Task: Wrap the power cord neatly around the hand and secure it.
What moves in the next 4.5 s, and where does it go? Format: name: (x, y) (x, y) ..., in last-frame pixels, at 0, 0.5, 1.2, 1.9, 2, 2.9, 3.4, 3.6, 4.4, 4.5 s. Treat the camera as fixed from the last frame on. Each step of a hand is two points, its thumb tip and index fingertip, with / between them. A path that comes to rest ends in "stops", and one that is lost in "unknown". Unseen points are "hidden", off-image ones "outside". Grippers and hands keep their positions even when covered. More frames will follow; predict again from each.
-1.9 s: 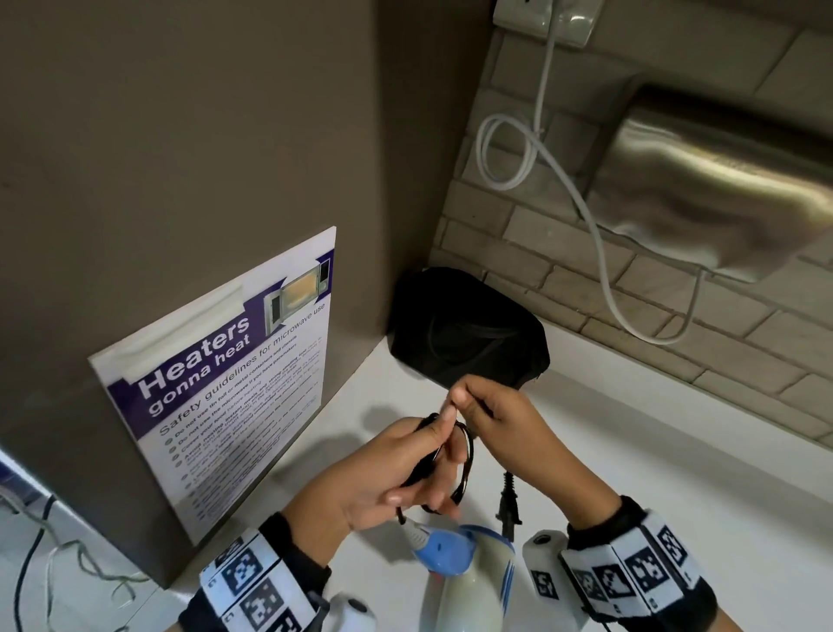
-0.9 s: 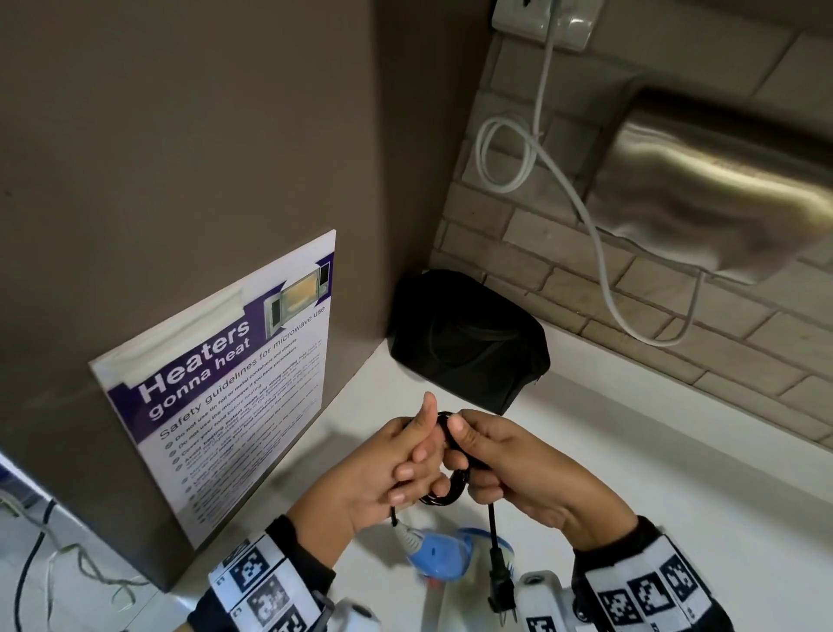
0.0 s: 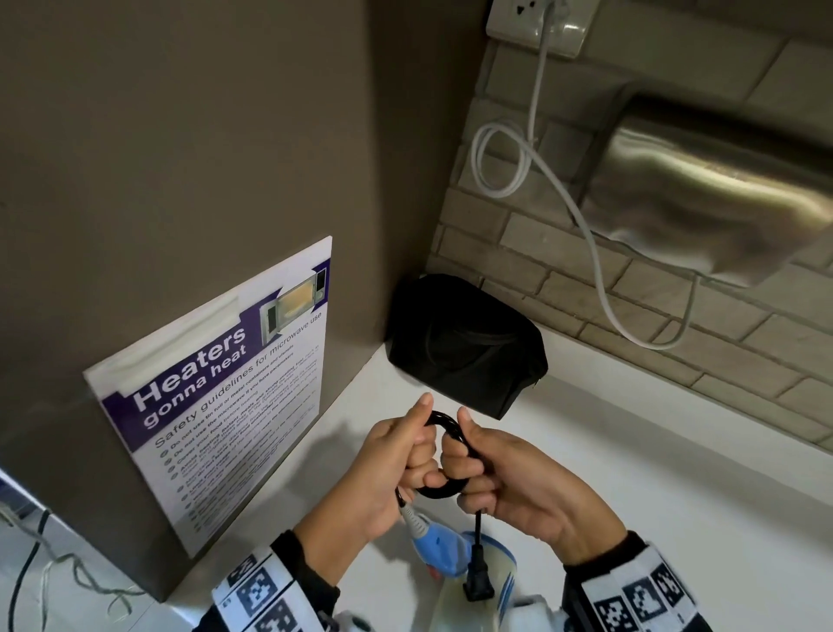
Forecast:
black power cord: (445, 455) (454, 449) (448, 436) (448, 437) (448, 437) (446, 439) (424, 429) (424, 432) (428, 442) (428, 441)
left hand: (432, 394)/(405, 442) (430, 399)/(443, 438) (417, 394)/(424, 432) (417, 397)/(428, 430) (417, 396)/(429, 429) (420, 401)/(450, 409) (397, 393)/(421, 399) (395, 393)/(425, 402) (410, 398)/(430, 413) (407, 398)/(428, 411)
right hand: (459, 404)/(468, 449) (471, 397)/(481, 442) (487, 417)/(471, 429) (476, 414)/(461, 412) (477, 416)/(461, 413) (455, 411)/(426, 422) (461, 469)/(441, 419) (491, 490)/(457, 448) (439, 461)/(420, 468) (453, 456)/(437, 469)

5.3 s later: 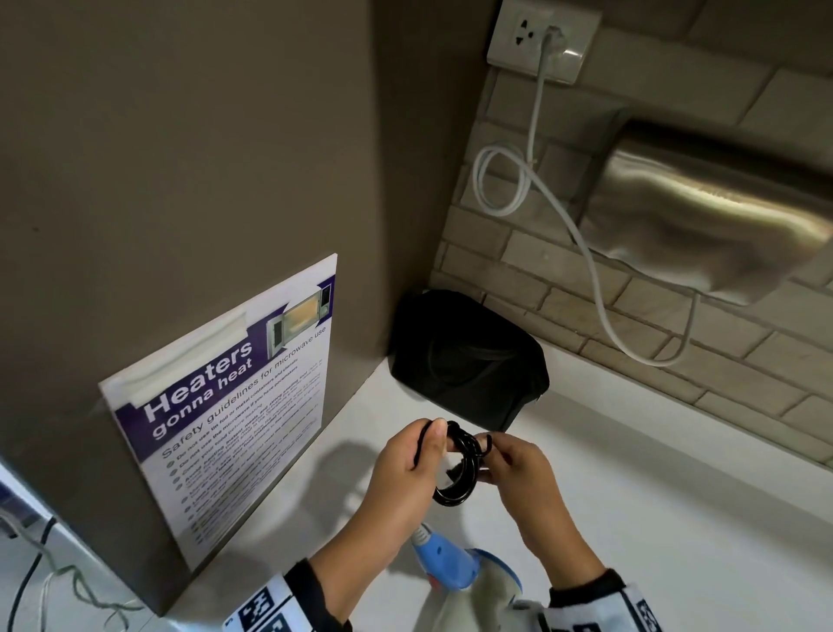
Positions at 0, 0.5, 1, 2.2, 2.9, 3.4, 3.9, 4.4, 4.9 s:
white and blue hair dryer: (471, 590) (471, 589) (473, 591) (472, 591) (470, 591) (475, 591) (454, 595) (466, 594) (447, 586)
black power cord: (454, 460) (450, 456) (455, 452) (464, 454) (459, 444) (453, 451) (431, 449) stops
left hand: (436, 418)/(457, 437) (428, 415)/(448, 418) (433, 411)/(457, 425) (444, 417)/(456, 440) (432, 425)/(444, 441) (427, 432)/(449, 440) (438, 414)/(447, 416) (464, 423)/(456, 420) (461, 435)/(453, 425)
right hand: (483, 446)/(464, 458) (464, 448)/(446, 452) (467, 447)/(443, 444) (480, 441)/(461, 435) (464, 451)/(454, 440) (450, 465)/(439, 434) (450, 490)/(424, 475) (467, 509)/(442, 514) (441, 496)/(443, 528)

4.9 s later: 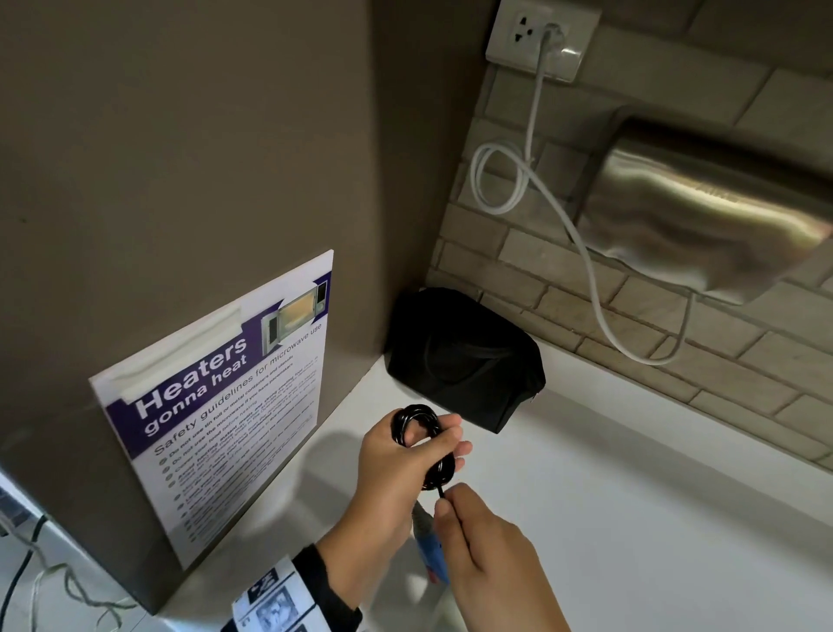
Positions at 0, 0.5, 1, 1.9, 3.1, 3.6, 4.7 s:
white and blue hair dryer: (442, 584) (463, 589) (421, 551) (460, 584) (452, 580) (463, 585) (479, 586)
black power cord: (427, 444) (424, 445) (405, 433) (429, 442) (412, 438) (432, 445) (448, 440)
left hand: (457, 433)/(449, 423) (461, 432)/(426, 405) (442, 420)/(424, 404) (435, 403)/(446, 441) (393, 387)/(411, 404) (414, 399)/(437, 404) (436, 418)/(441, 417)
right hand: (436, 494)/(439, 526) (440, 499)/(437, 506) (416, 494)/(422, 520) (424, 449)/(420, 458) (444, 467)/(432, 485) (440, 470)/(414, 455) (450, 435)/(452, 420)

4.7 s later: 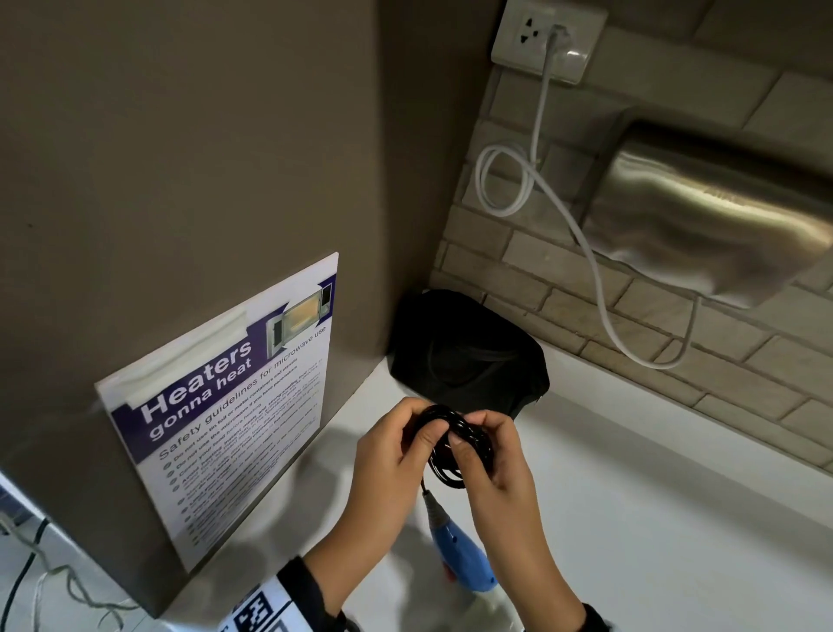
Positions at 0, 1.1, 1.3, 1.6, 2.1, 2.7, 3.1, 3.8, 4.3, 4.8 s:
black power cord: (453, 444) (463, 439) (469, 440) (471, 440) (463, 440) (483, 440) (462, 447) (460, 448) (463, 449) (465, 462)
left hand: (441, 422)/(446, 421) (437, 429)/(447, 420) (443, 430)/(451, 422) (448, 430)/(455, 417) (443, 444)/(451, 418) (466, 457)/(479, 426) (460, 432)/(454, 437) (448, 429)/(439, 426) (420, 407)/(422, 421) (448, 433)/(449, 436)
right hand: (455, 440)/(457, 424) (468, 436)/(470, 419) (474, 434)/(476, 417) (478, 433)/(476, 419) (473, 435)/(474, 410) (496, 426)/(472, 420) (465, 437)/(458, 427) (487, 429)/(459, 440) (482, 442)/(469, 448) (472, 449)/(469, 429)

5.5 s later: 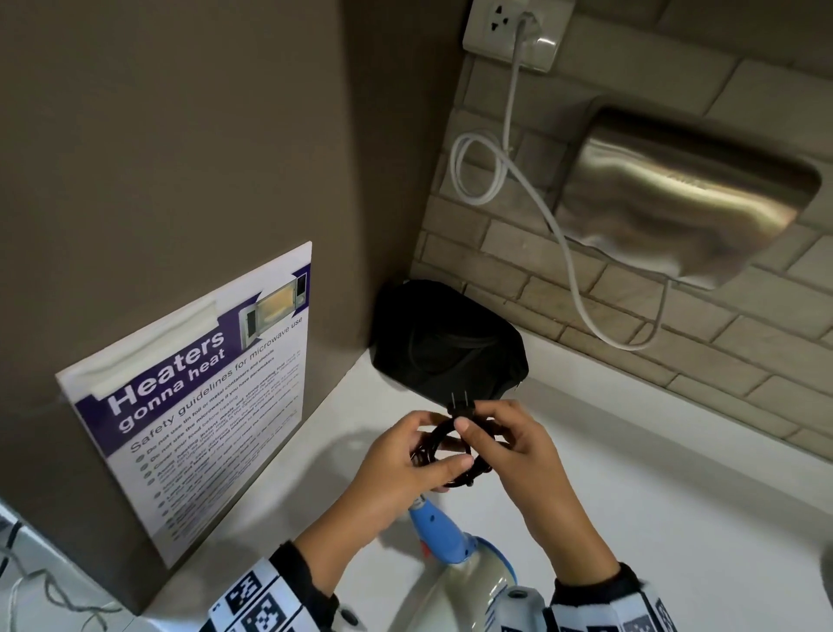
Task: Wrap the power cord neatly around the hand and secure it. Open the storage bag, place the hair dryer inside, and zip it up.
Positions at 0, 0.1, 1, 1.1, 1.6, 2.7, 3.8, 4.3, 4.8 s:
white and blue hair dryer: (459, 573) (464, 576) (469, 580) (468, 580) (472, 581) (503, 607) (496, 597) stops
black power cord: (454, 448) (456, 447) (457, 445) (453, 447) (463, 454) (520, 488) (517, 489) (509, 490) (509, 490)
black zippered storage bag: (446, 344) (446, 344) (446, 344) (446, 344) (446, 344) (446, 344) (446, 344) (447, 347) (417, 405)
left hand: (468, 456)/(455, 423) (470, 461)/(463, 442) (442, 452)/(450, 453) (443, 447)/(451, 447) (460, 444)/(466, 446) (504, 506)/(490, 503) (441, 507)/(440, 499) (388, 503)/(395, 493) (411, 458)/(419, 447)
right hand: (460, 424)/(458, 415) (463, 418)/(461, 412) (493, 398)/(497, 408) (487, 406)/(482, 410) (467, 431)/(462, 421) (535, 488)/(535, 494) (517, 465)/(517, 447) (492, 364)/(510, 343) (498, 391)/(495, 378)

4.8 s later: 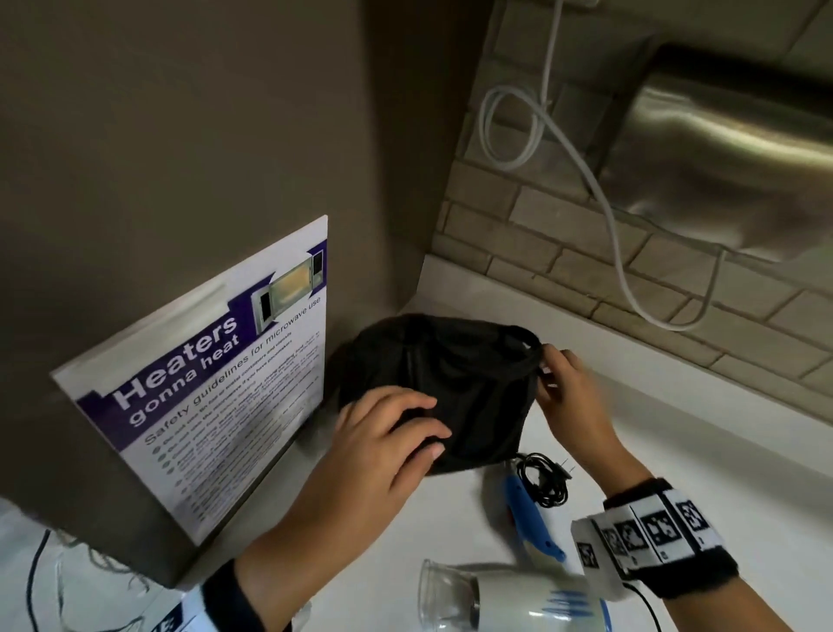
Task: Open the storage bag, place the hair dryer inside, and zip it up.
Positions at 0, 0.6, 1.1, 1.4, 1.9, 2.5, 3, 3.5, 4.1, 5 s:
black zippered storage bag: (442, 390) (411, 494) (418, 491) (417, 491) (417, 485) (423, 476) (413, 429) (425, 444) (424, 456) (411, 457)
left hand: (438, 448)/(446, 436) (399, 441)/(399, 408) (406, 461)/(402, 448) (400, 455)/(400, 453) (396, 450)/(387, 441) (402, 441)/(395, 436) (381, 393)/(382, 406) (397, 400)/(399, 397) (384, 396)/(398, 371) (353, 350)/(376, 335)
right hand: (528, 374)/(525, 360) (523, 417)/(501, 416) (480, 390)/(466, 386) (481, 382)/(480, 408) (494, 401)/(489, 396) (508, 377)/(496, 371) (375, 476)/(378, 472) (353, 566)/(356, 568) (488, 496)/(448, 503) (538, 441)/(496, 431)

